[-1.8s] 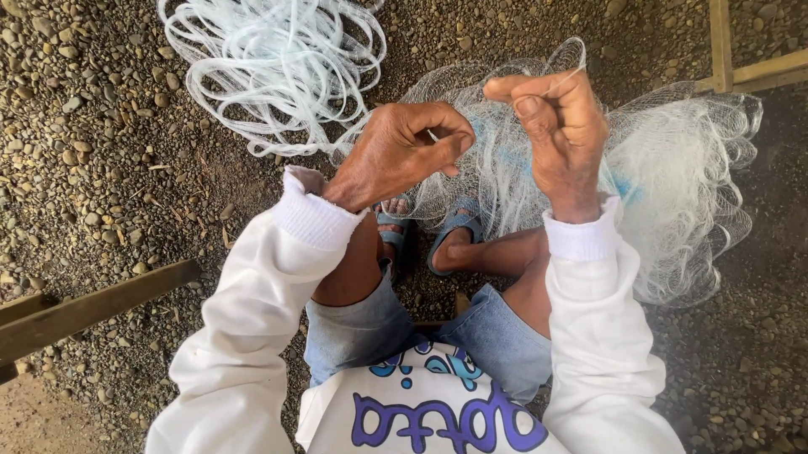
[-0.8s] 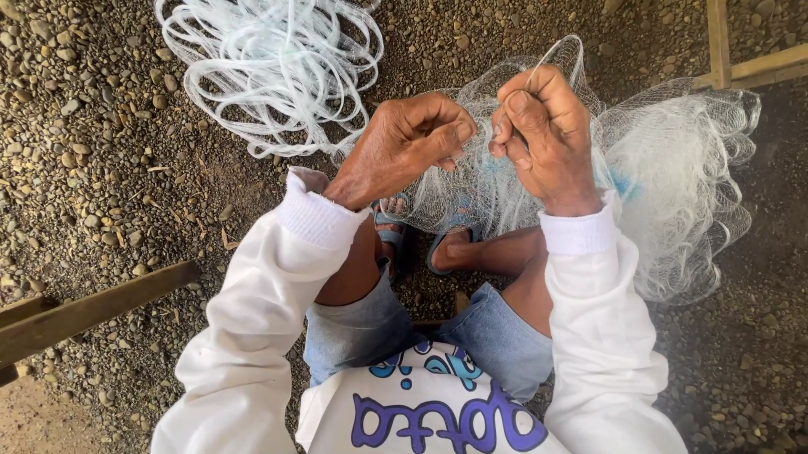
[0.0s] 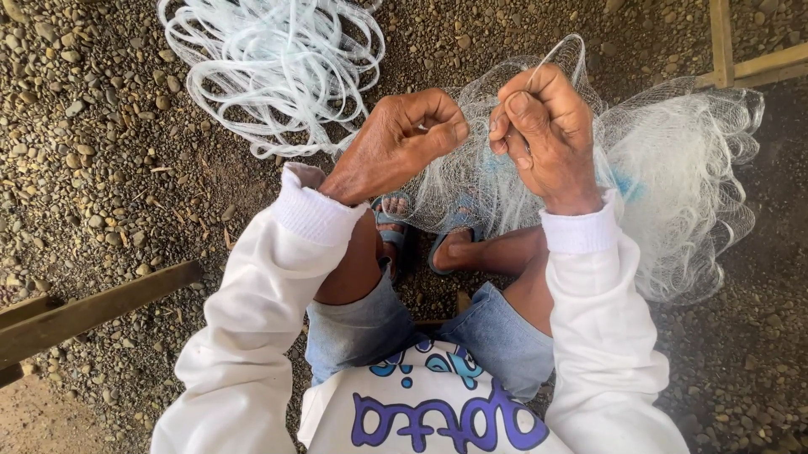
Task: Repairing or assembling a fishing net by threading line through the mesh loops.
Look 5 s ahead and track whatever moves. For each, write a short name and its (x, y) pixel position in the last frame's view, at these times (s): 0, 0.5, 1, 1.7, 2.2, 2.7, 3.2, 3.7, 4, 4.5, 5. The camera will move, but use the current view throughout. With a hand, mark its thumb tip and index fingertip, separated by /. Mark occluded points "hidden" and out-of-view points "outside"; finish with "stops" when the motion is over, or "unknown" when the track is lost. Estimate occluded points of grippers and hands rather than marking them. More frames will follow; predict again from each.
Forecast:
thin clear threading line: (530, 79) (530, 79) (532, 77) (493, 113) (469, 136) (465, 127) (508, 104) (503, 99) (525, 81) (548, 57) (563, 58)
left hand: (465, 125)/(454, 142) (446, 119)/(451, 123) (451, 122)/(450, 133) (430, 101)/(430, 113) (433, 102)/(432, 116) (442, 109)/(438, 121) (459, 130)/(461, 138) (476, 138)/(475, 135) (471, 140)/(477, 151) (463, 180)/(472, 178) (466, 159)/(478, 160)
right hand: (513, 98)/(505, 97) (511, 95)/(502, 94) (514, 98)/(501, 97) (536, 110)/(518, 82) (469, 133)/(476, 141) (470, 127)/(474, 133) (487, 118)/(476, 114) (501, 106)/(489, 101) (514, 97)/(498, 94) (537, 78)/(517, 88) (555, 75)/(531, 85)

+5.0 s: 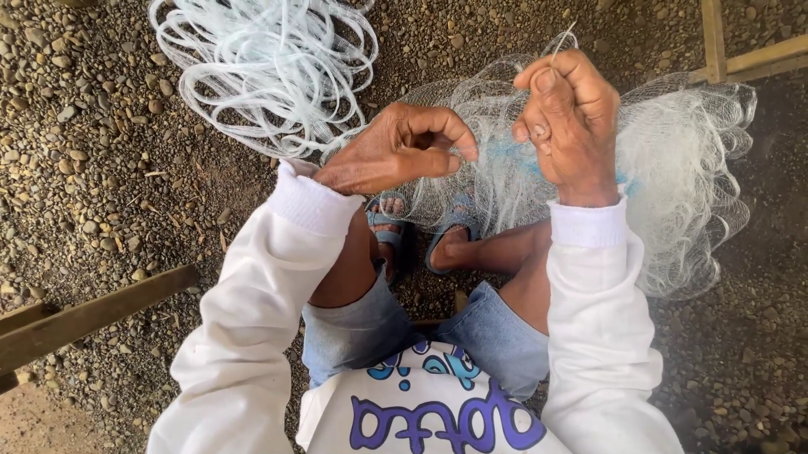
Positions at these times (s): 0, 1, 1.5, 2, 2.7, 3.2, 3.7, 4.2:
thin clear threading line: (553, 55) (540, 63) (542, 64) (515, 74) (535, 74) (490, 101) (469, 119) (465, 131)
left hand: (458, 159)/(470, 159) (475, 123)/(448, 149) (481, 134)/(471, 148) (475, 115)/(480, 128) (453, 121)/(457, 135) (432, 118)/(433, 125) (437, 127)/(436, 123) (444, 131)/(448, 144)
right hand: (545, 73)/(522, 83) (529, 80)/(510, 88) (530, 78)/(509, 86) (503, 90)/(489, 91) (514, 90)/(492, 93) (483, 111)/(483, 95) (473, 128)/(464, 128) (476, 140)/(461, 140)

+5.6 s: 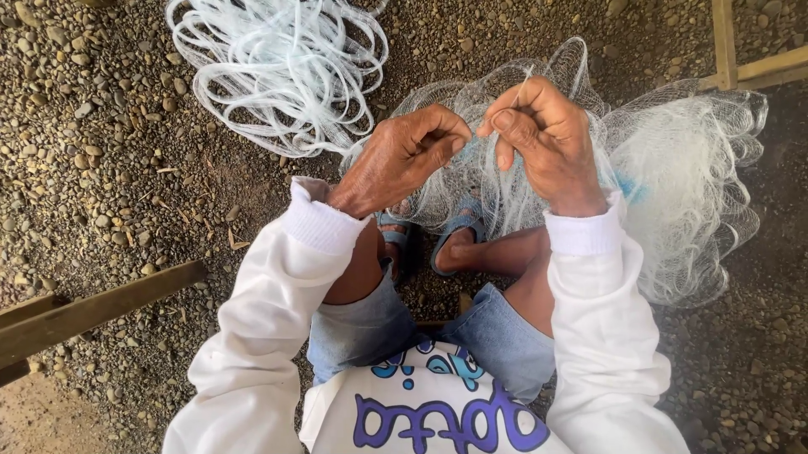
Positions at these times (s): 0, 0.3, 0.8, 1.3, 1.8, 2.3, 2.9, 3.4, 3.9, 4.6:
thin clear threading line: (518, 96) (527, 92) (522, 87) (521, 97) (525, 104) (528, 89) (521, 97) (535, 85) (517, 89) (469, 129)
left hand: (458, 142)/(465, 146) (454, 144)/(456, 157) (456, 139)/(459, 143) (463, 147)/(466, 153) (465, 148)/(460, 155) (452, 163)/(449, 165) (434, 125)/(432, 135) (425, 105)/(426, 114) (425, 103)/(426, 116) (434, 109)/(436, 119)
right hand: (493, 114)/(493, 117) (504, 119)/(500, 120) (505, 116)/(503, 119) (502, 125)/(500, 129) (506, 136)/(500, 136) (505, 119)/(500, 118) (498, 122)/(491, 121) (515, 106)/(502, 100) (506, 107)/(510, 101) (472, 130)/(475, 140)

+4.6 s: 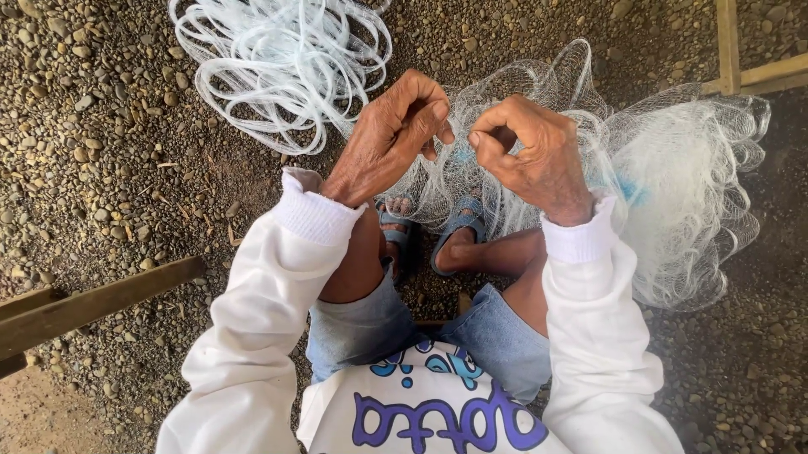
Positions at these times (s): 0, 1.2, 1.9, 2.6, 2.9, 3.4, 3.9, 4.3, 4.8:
translucent white mesh fishing net: (601, 180) (603, 180) (602, 185) (607, 185) (601, 187) (606, 174) (612, 176) (635, 180) (633, 190)
thin clear threading line: (475, 129) (484, 102) (500, 119) (512, 88) (493, 80) (504, 63) (527, 41) (575, 61) (551, 83)
left hand: (441, 107)/(443, 118) (434, 119)/(464, 119) (456, 138)/(467, 134) (487, 130)/(489, 103) (498, 109)/(494, 107) (494, 40)/(506, 25) (537, 68)/(529, 81) (572, 91)/(535, 108) (556, 117)/(534, 138)
right hand: (478, 129)/(481, 140) (483, 118)/(477, 115) (502, 122)/(500, 119) (502, 98)/(494, 91) (519, 132)/(527, 33) (511, 128)/(509, 124) (602, 174)/(596, 152) (514, 145)/(511, 138) (562, 159)/(551, 111)

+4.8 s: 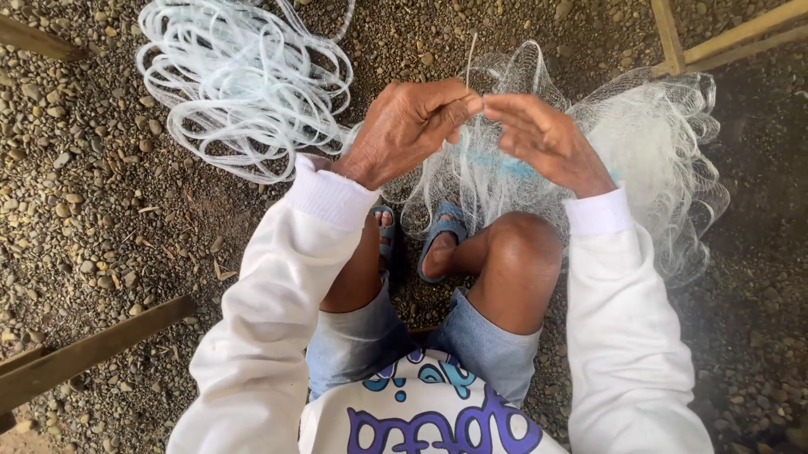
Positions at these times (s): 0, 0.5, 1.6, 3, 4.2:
translucent white mesh fishing net: (566, 161) (562, 167) (553, 171) (504, 126) (488, 157)
thin clear threading line: (468, 73) (490, 68) (498, 59) (567, 51) (565, 82)
left hand: (477, 103)/(466, 126) (472, 126)/(470, 119) (399, 133)/(419, 116) (375, 34)/(384, 41) (334, 254)/(351, 282)
right hand: (500, 143)/(486, 102) (476, 92)/(456, 86) (490, 78)/(476, 85) (560, 64)/(546, 84) (566, 110)/(548, 125)

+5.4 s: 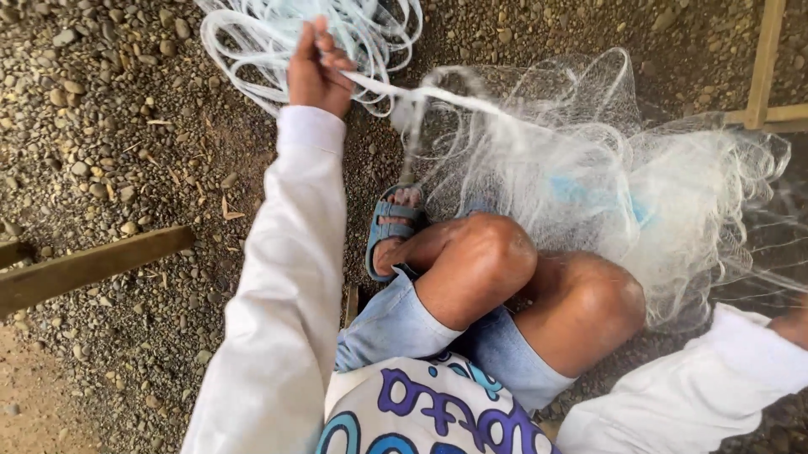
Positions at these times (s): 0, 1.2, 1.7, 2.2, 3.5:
translucent white mesh fishing net: (600, 192) (616, 191) (609, 195) (605, 199) (613, 201)
pale blue rope-like bundle of netting: (309, 35) (339, 28) (303, 26) (294, 15) (297, 26)
left hand: (305, 24)/(323, 22) (283, 3)/outside (432, 80)/(439, 85) (195, 63)/(231, 39) (484, 150)/(465, 156)

